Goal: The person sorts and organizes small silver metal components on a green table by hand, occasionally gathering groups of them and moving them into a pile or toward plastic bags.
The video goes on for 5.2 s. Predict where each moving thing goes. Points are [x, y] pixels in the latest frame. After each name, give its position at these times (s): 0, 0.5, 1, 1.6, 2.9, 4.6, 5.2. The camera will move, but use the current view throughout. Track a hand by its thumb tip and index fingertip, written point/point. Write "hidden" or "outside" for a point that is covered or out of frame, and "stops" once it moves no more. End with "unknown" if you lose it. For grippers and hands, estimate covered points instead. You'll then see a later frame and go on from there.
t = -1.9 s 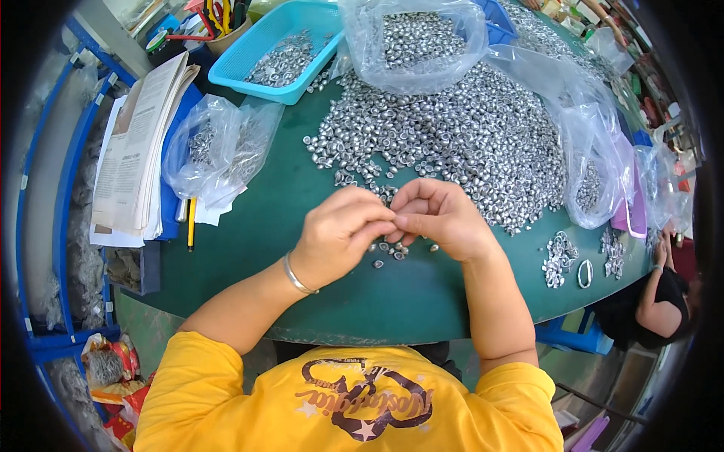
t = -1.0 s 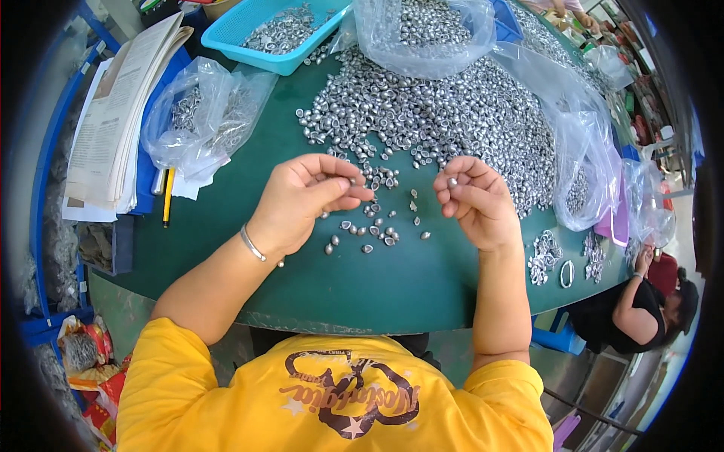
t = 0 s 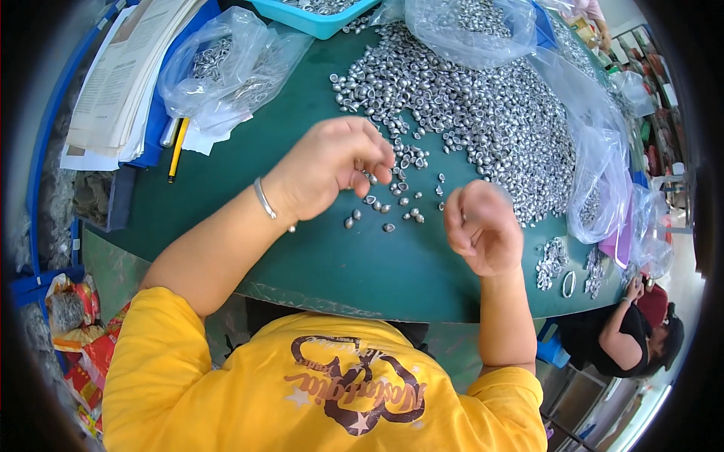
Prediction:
left hand: [380, 152]/[377, 150] [372, 193]/[372, 187] [376, 209]/[381, 198] [387, 199]/[378, 193] [350, 148]/[351, 144] [373, 134]/[372, 130] [365, 98]/[363, 95]
right hand: [479, 212]/[477, 209] [445, 207]/[442, 205] [459, 180]/[449, 186] [427, 181]/[425, 184] [370, 169]/[368, 161] [408, 114]/[404, 118] [385, 112]/[386, 110]

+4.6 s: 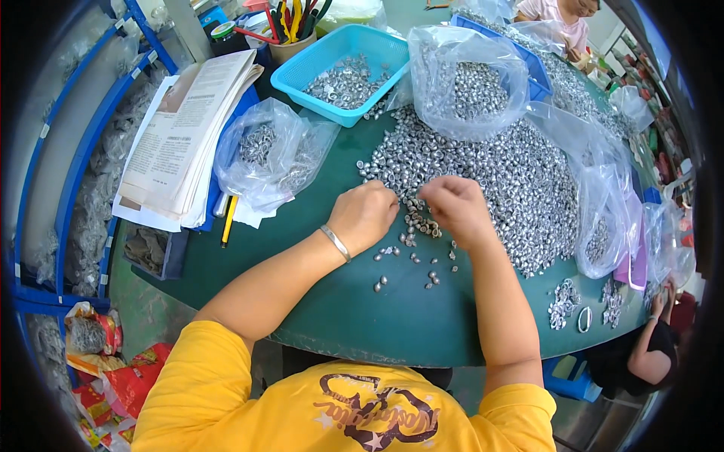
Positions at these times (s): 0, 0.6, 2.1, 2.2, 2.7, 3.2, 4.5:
left hand: [394, 209]/[392, 205] [385, 179]/[384, 176] [365, 187]/[370, 179] [367, 177]/[373, 168] [363, 187]/[370, 182] [355, 188]/[359, 185] [369, 213]/[368, 208]
right hand: [421, 191]/[418, 194] [402, 189]/[404, 186] [415, 203]/[408, 191] [406, 208]/[396, 194] [401, 195]/[394, 186] [388, 197]/[388, 193] [413, 195]/[409, 198]

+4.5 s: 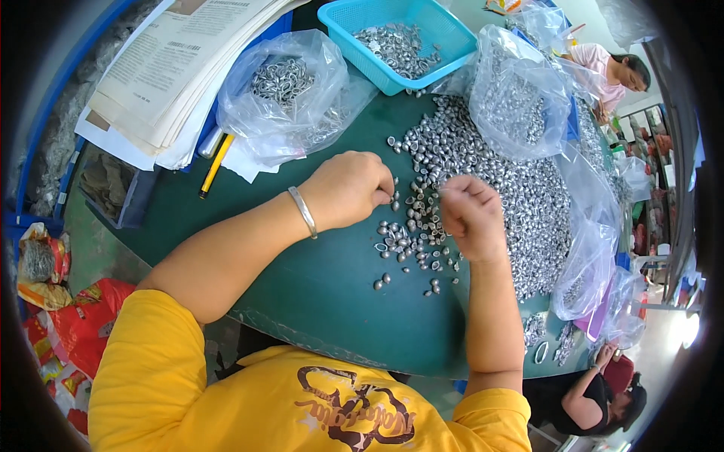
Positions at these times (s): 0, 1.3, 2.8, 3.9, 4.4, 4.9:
handful of small silver metal pieces: hidden [380, 182] [375, 174] [395, 219] [379, 188] [376, 199]
left hand: [386, 199]/[386, 192] [404, 166]/[410, 171] [404, 181]/[400, 182] [420, 236]/[425, 232] [400, 197]/[404, 191] [398, 225]/[405, 218]
right hand: [445, 196]/[438, 197] [415, 222]/[418, 214] [419, 207]/[417, 198] [428, 242]/[431, 237] [455, 224]/[454, 221] [478, 224]/[473, 222]

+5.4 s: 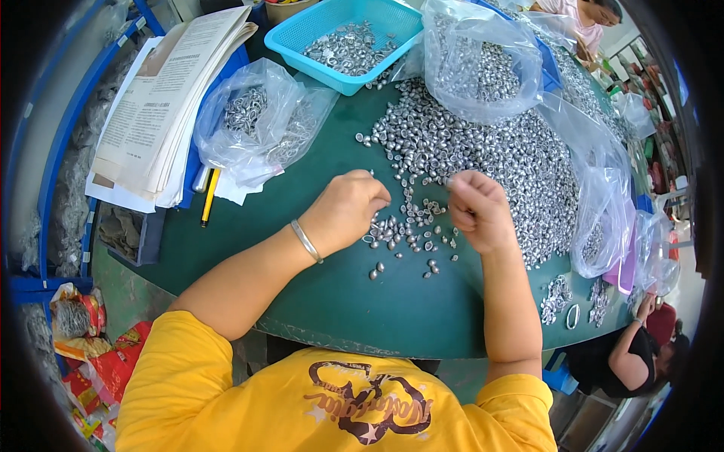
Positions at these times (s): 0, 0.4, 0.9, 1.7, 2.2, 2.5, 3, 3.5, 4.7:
handful of small silver metal pieces: [352, 205] [350, 214] [353, 218] [486, 108] hidden hidden hidden hidden hidden
left hand: [382, 200]/[385, 197] [382, 191]/[387, 197] [384, 199]/[395, 197] [479, 83]/[496, 86] [404, 199]/[405, 191] [377, 250]/[381, 239] [388, 246]/[391, 241] [403, 254]/[407, 249] [394, 213]/[393, 208]
right hand: [455, 185]/[449, 186] [452, 211]/[453, 204] [452, 215]/[447, 211] [522, 216]/[534, 206] [435, 234]/[428, 227] [442, 226]/[441, 223] [432, 233]/[433, 215] [454, 219]/[444, 211] [464, 215]/[458, 210]

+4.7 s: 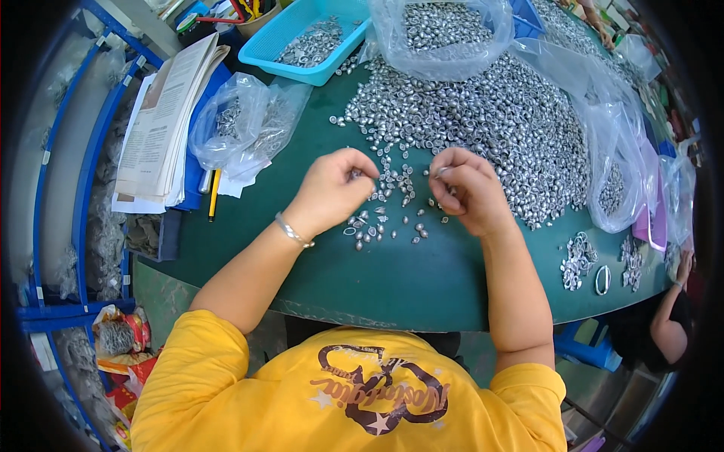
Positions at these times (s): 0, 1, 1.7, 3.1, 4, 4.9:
handful of small silver metal pieces: [355, 174] [355, 183] hidden [340, 215] hidden [323, 248]
handful of small silver metal pieces: [450, 189] [454, 197] [448, 239] hidden [405, 225] hidden
left hand: [374, 183]/[373, 179] [373, 187]/[370, 182] [372, 213]/[367, 207] [351, 217]/[348, 212] [349, 240]/[354, 234] [344, 259]/[340, 256]
right hand: [442, 172]/[434, 169] [448, 178]/[441, 187] [447, 218]/[442, 220] [381, 238]/[381, 228] [382, 224]/[377, 221] [368, 177]/[365, 169]

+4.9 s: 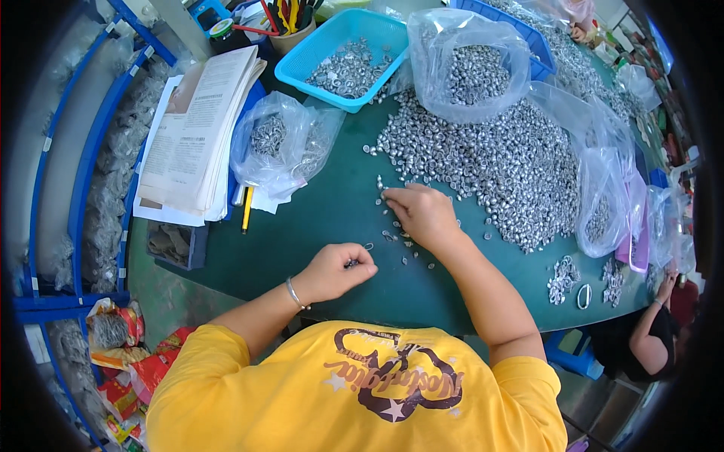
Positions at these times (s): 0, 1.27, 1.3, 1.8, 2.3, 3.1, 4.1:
handful of small silver metal pieces: [352, 263] hidden hidden [390, 211] hidden hidden hidden
left hand: [371, 274]/[366, 270] [380, 205]/[381, 205] [380, 203]/[383, 203] [382, 185]/[405, 192] [403, 188]/[406, 145] [383, 218]/[388, 190] [356, 226]/[356, 223]
right hand: [394, 203]/[391, 196] [423, 206]/[422, 203] [423, 208]/[423, 205] [458, 205]/[438, 200] [446, 203]/[429, 197] [431, 184]/[434, 155] [398, 255]/[386, 244]

